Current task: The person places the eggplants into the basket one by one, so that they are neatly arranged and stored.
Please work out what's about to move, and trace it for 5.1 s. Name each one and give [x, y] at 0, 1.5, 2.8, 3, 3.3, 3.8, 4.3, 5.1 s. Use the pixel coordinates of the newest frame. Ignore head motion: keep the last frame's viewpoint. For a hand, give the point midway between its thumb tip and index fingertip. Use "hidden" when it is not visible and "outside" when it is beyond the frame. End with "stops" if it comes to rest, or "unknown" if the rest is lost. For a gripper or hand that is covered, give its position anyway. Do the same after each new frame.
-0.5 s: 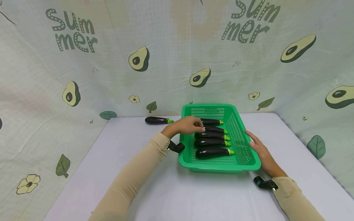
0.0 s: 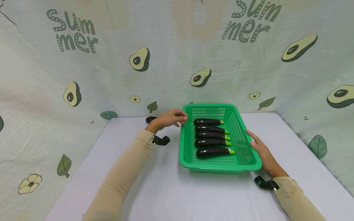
dark purple eggplant with green stem: [157, 120] [160, 121] [160, 121] [159, 121] [159, 120] [163, 119] [165, 116] [168, 114]
left hand: [188, 119] [158, 118] [156, 121] [155, 121] [155, 121] [159, 121] [163, 119] [166, 118]

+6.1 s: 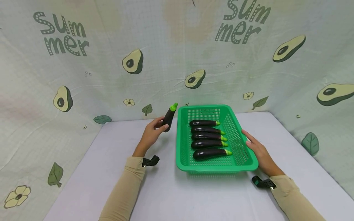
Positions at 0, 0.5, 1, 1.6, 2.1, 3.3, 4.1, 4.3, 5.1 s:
dark purple eggplant with green stem: [169, 117] [172, 118] [174, 117] [179, 118] [183, 118] [192, 116] [203, 124] [205, 127] [212, 137]
left hand: [167, 122] [170, 122] [172, 122] [177, 123] [180, 123] [191, 121] [200, 130] [201, 131] [208, 141]

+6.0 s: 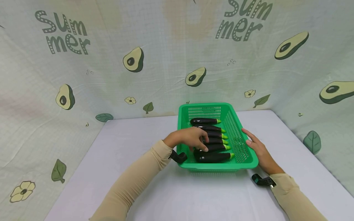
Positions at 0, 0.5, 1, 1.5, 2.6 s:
left hand: [210, 149] [207, 145] [201, 138] [187, 130] [160, 133]

